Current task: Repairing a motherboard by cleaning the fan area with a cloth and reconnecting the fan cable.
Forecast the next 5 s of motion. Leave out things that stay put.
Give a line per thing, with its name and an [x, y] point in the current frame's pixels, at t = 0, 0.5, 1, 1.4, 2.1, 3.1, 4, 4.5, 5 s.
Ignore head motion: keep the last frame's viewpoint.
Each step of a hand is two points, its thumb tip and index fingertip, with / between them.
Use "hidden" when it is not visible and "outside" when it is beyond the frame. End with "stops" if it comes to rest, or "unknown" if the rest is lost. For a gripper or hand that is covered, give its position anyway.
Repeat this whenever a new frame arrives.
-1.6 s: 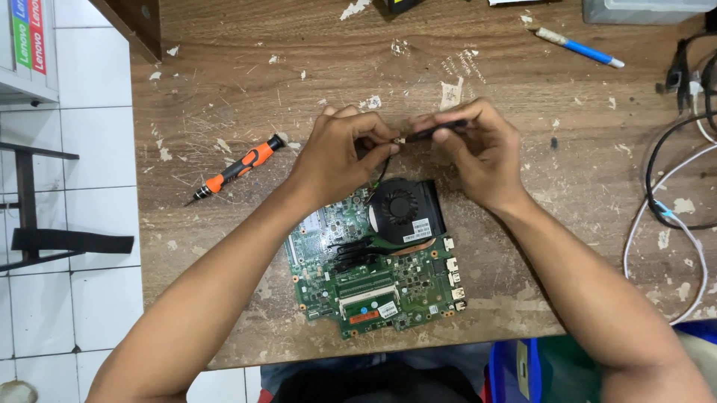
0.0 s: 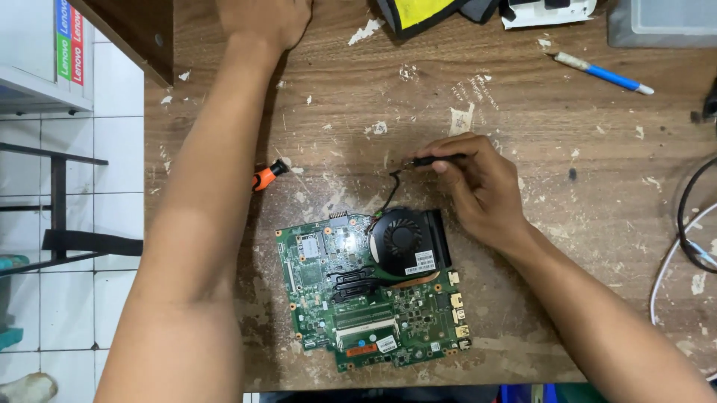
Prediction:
small black strip: [437, 159] [437, 159] [437, 157] [441, 154] [432, 164] [437, 167] [432, 177] [420, 171] [406, 188]
black fan cable with connector: [395, 186] [395, 186] [395, 186] [408, 164] [385, 199] [385, 200] [395, 181] [384, 196] [402, 193]
right hand: [439, 161]/[433, 154] [436, 160]/[433, 152] [439, 160]/[436, 151] [442, 155]/[438, 147] [426, 163]/[424, 157] [440, 165]/[437, 157] [434, 175]/[432, 165] [429, 171]/[425, 167] [419, 186]/[412, 181]

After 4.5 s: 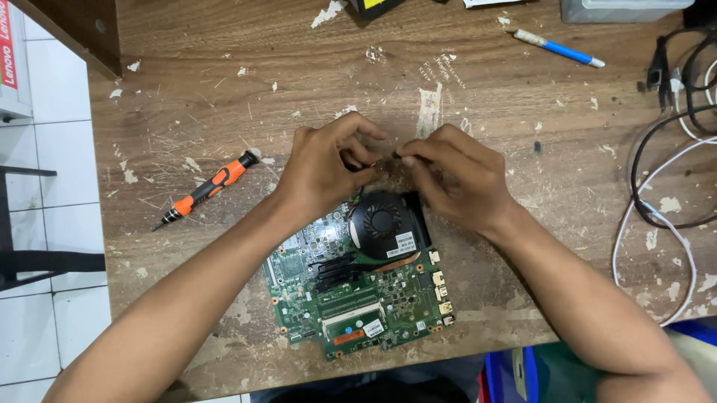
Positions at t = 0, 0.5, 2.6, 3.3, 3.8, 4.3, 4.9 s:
small black strip: [398, 154] [385, 172] [384, 149] [387, 153] [385, 146] [367, 127] [315, 87]
black fan cable with connector: [363, 182] [382, 179] [358, 188] [366, 192] [364, 188] [360, 177] [357, 172]
yellow and grey cloth: [378, 6] [378, 6] [567, 93] [577, 164] [575, 159] [528, 160] [515, 160]
left hand: [380, 175]/[386, 139] [384, 183]/[395, 142] [385, 163]/[386, 157] [393, 166]/[382, 163] [389, 161]/[379, 165] [374, 140]/[368, 144] [314, 101]/[318, 126]
right hand: [407, 154]/[402, 149] [398, 169]/[391, 164] outside [516, 204]/[535, 191] [679, 102]/[715, 151] [446, 171]/[436, 144] [429, 163]/[423, 153]

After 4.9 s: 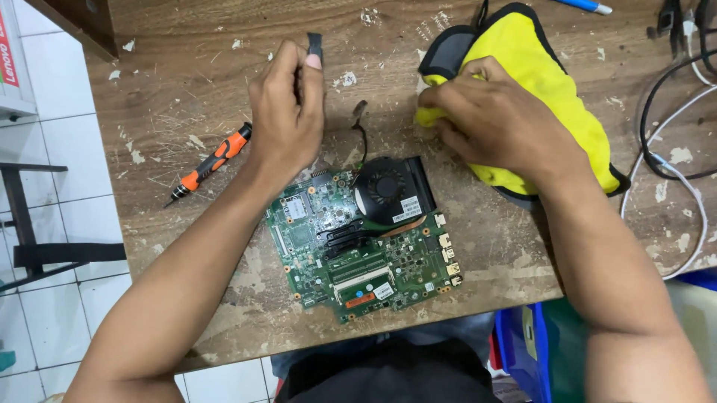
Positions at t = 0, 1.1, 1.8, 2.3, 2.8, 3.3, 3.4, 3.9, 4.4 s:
black fan cable with connector: [363, 134] [394, 130] [393, 138] [396, 134] [385, 132] [389, 132] [384, 129] [375, 151] [373, 151]
yellow and grey cloth: [524, 106] [528, 118] [526, 116] [526, 117] [516, 127] [522, 128] stops
left hand: [315, 62]/[321, 89] [398, 140]/[397, 128] [390, 144]/[392, 139] [389, 144]/[390, 132] stops
right hand: [436, 122]/[429, 111] [426, 117]/[424, 109] [418, 135]/[412, 127] [418, 128]/[415, 125] [406, 138]/[407, 133] [408, 131]/[413, 134] [405, 131]/[412, 134] [416, 130]/[420, 126] [417, 111]/[422, 109]

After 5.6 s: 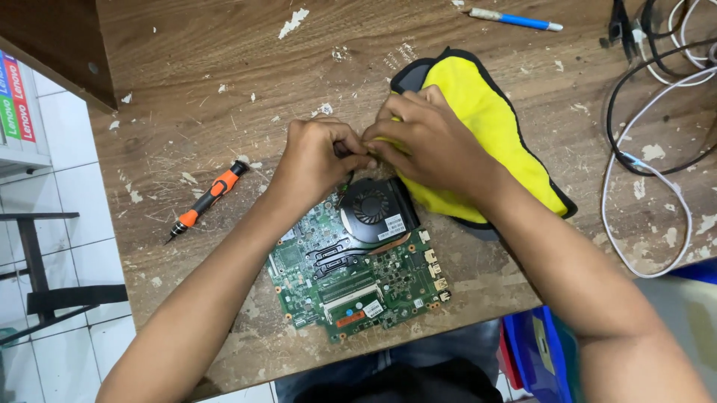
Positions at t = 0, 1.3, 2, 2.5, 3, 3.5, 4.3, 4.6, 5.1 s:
black fan cable with connector: [350, 177] [374, 145] [373, 144] [373, 147] [361, 173] [379, 156] stops
yellow and grey cloth: [479, 140] [495, 141] [498, 142] [502, 142] [498, 139] stops
left hand: [375, 167]/[367, 154] [373, 155]/[372, 140] [371, 157]/[367, 147] [373, 159]/[367, 148] [380, 160]/[360, 146] stops
right hand: [370, 144]/[373, 145] [385, 147]/[378, 135] [391, 139]/[388, 138] [392, 139]/[386, 137] [388, 152]/[385, 147] [387, 152]/[386, 150] [391, 147]/[396, 146] [392, 154]/[395, 152] [396, 147]/[401, 149]

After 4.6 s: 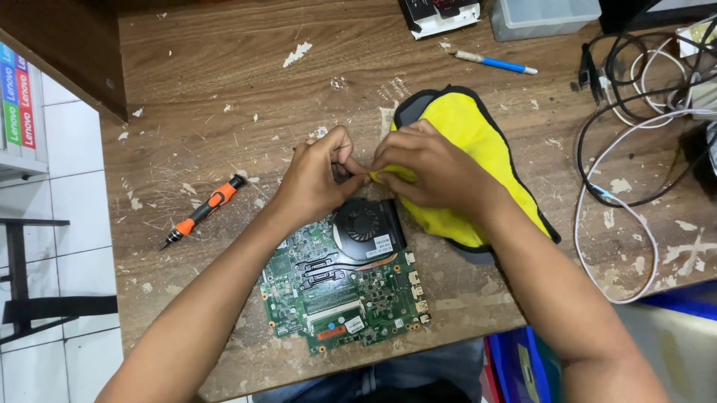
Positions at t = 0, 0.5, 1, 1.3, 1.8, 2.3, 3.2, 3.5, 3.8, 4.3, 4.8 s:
right hand: [378, 177]/[381, 174] [383, 170]/[387, 172] [384, 167]/[388, 170] [376, 174]/[374, 173] [385, 165]/[386, 163] [374, 173]/[370, 170] [371, 158]/[367, 154] [375, 170]/[371, 168] [383, 162]/[380, 162] [374, 171]/[371, 168] [378, 163]/[375, 162]

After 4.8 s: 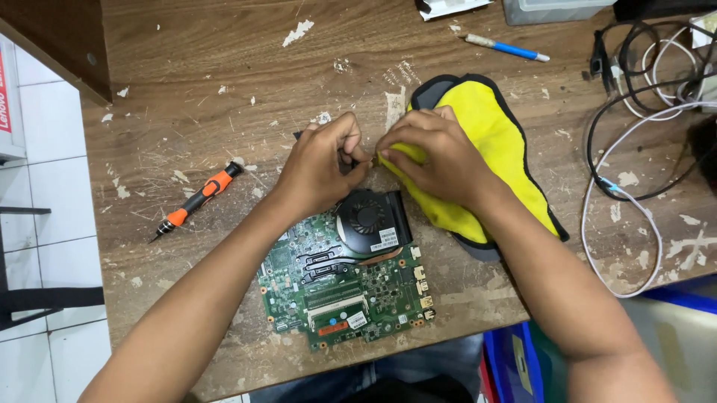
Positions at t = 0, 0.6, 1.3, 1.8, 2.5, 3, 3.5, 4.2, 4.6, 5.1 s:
left hand: [363, 171]/[350, 159] [364, 170]/[350, 159] [371, 164]/[365, 156] [370, 159]/[376, 153] [370, 165]/[376, 161] [369, 163]/[371, 162] [370, 159]/[369, 158] [370, 164]/[375, 157] [374, 173]/[374, 156] [376, 183]/[371, 159]
right hand: [385, 151]/[381, 149] [389, 152]/[387, 151] [392, 153]/[390, 142] [381, 155]/[381, 151] [390, 143]/[386, 141] [380, 146]/[381, 138] [394, 144]/[394, 133] [392, 159]/[384, 160] [386, 166]/[392, 173] [384, 162]/[395, 171]

